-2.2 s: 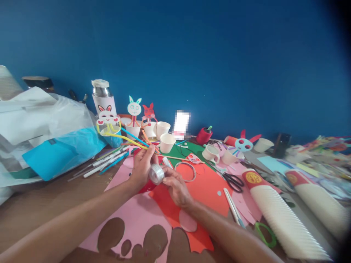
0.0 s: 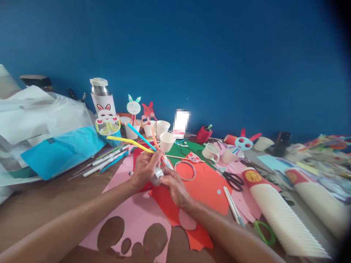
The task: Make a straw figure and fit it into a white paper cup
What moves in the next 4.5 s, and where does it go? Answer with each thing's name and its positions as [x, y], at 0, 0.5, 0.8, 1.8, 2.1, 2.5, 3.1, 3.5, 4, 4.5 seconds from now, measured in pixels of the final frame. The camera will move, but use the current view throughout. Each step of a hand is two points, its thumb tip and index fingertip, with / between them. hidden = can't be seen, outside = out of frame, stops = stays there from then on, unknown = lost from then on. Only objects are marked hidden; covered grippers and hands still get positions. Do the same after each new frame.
bunch of yellow, blue and orange straws: [152, 148] [151, 147] [154, 149] [156, 148] [159, 150] stops
roll of clear tape: [157, 177] [156, 177] [157, 179] [153, 180] [153, 183] stops
left hand: [161, 152]/[160, 164] [160, 150]/[160, 162] [163, 153]/[160, 167] [163, 153]/[157, 163] [165, 157]/[158, 167] stops

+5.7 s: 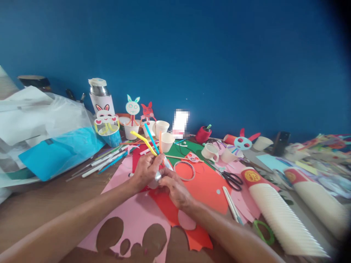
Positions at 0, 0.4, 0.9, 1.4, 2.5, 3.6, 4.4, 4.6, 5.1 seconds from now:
bunch of yellow, blue and orange straws: [156, 150] [155, 149] [154, 149] [154, 149] [143, 143] [144, 145] [147, 146] [142, 145] [148, 146]
roll of clear tape: [155, 179] [154, 179] [154, 179] [154, 179] [154, 170] [154, 171] [155, 174] [153, 170] [156, 175]
left hand: [163, 156]/[158, 167] [162, 156]/[157, 167] [162, 155]/[157, 166] [162, 154]/[157, 167] [152, 145]/[155, 151] [154, 147]/[155, 154] [156, 150]/[157, 160] [151, 146]/[154, 153] [157, 151]/[158, 161]
right hand: [160, 183]/[160, 178] [159, 181]/[159, 177] [160, 186]/[160, 178] [159, 186]/[160, 178] [157, 180]/[155, 174] [155, 185]/[155, 178] [160, 172]/[156, 180] [158, 175]/[155, 175] [159, 178]/[157, 179]

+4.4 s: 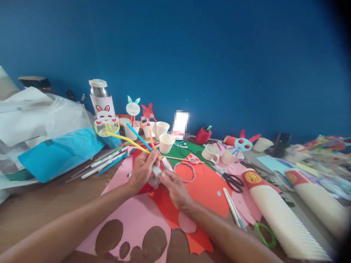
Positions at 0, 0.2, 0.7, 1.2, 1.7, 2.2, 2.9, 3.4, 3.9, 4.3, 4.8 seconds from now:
left hand: [157, 151]/[158, 162] [152, 147]/[154, 154] [157, 152]/[158, 162] [154, 148]/[155, 156] [161, 156]/[160, 168] [156, 151]/[157, 162] [153, 148]/[154, 157] [158, 153]/[158, 165] [156, 152]/[156, 164] [157, 151]/[158, 163] [150, 147]/[153, 154]
right hand: [160, 174]/[157, 181] [159, 176]/[155, 177] [159, 179]/[158, 181] [160, 180]/[157, 178] [159, 177]/[159, 183] [159, 179]/[158, 180] [157, 179]/[155, 177] [160, 181]/[157, 180] [160, 181]/[156, 181] [157, 175]/[158, 181] [156, 179]/[153, 174]

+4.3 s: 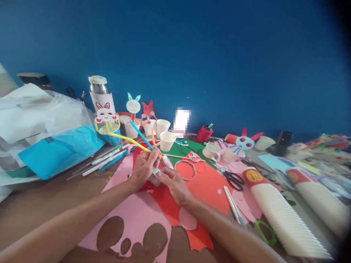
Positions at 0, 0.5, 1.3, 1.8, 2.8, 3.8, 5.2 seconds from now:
bunch of yellow, blue and orange straws: [149, 145] [142, 142] [148, 142] [147, 144] [149, 153] [147, 157] [147, 157]
roll of clear tape: [155, 176] [153, 170] [153, 174] [151, 179] [150, 181] [163, 165] [164, 170]
left hand: [157, 149]/[158, 161] [151, 145]/[154, 152] [157, 146]/[160, 151] [154, 149]/[152, 156] [147, 165]/[140, 166] [167, 161]/[168, 162] [167, 161]/[168, 164]
right hand: [158, 173]/[158, 179] [157, 177]/[154, 171] [157, 175]/[156, 178] [155, 180]/[155, 182] [155, 181]/[154, 184] [166, 170]/[163, 169] [169, 174]/[166, 174]

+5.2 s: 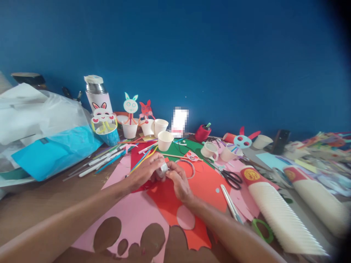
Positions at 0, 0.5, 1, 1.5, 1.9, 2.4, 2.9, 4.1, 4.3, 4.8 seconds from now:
roll of clear tape: [162, 170] [161, 171] [160, 171] [160, 171] [161, 170] [161, 171] [162, 171] [161, 170] [159, 166] [157, 163]
left hand: [165, 160]/[165, 164] [163, 158]/[163, 166] [163, 158]/[164, 166] [162, 158]/[164, 166] [161, 157]/[163, 164] [161, 158]/[162, 165] [162, 159]/[162, 166] [161, 158]/[161, 166] [157, 154]/[160, 160] [158, 161]/[159, 157]
right hand: [166, 174]/[163, 174] [167, 177]/[163, 176] [167, 174]/[163, 174] [166, 174]/[164, 174] [166, 177]/[163, 174] [166, 178]/[164, 175] [165, 178]/[163, 176] [164, 179]/[163, 176] [166, 171]/[166, 165] [163, 169]/[159, 173]

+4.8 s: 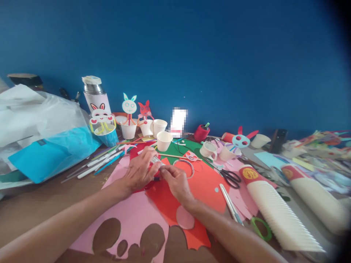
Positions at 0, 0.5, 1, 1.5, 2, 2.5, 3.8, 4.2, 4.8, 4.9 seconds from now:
roll of clear tape: [156, 163] [159, 164] [158, 162] [158, 162] [161, 163] [162, 165] [161, 170] [162, 176] stops
left hand: [157, 162]/[159, 157] [159, 167]/[162, 160] [157, 156]/[159, 158] [158, 157]/[160, 160] [157, 154]/[163, 155] [159, 162]/[166, 157] [164, 171]/[169, 165] [164, 165]/[168, 170] [164, 163]/[169, 162] [165, 164]/[171, 164]
right hand: [162, 170]/[159, 173] [164, 170]/[164, 176] [166, 170]/[164, 172] [165, 167]/[166, 173] [173, 164]/[172, 168] [173, 165]/[172, 169] [170, 160]/[170, 169] [173, 156]/[168, 161] [167, 161]/[164, 158] [168, 161]/[165, 159]

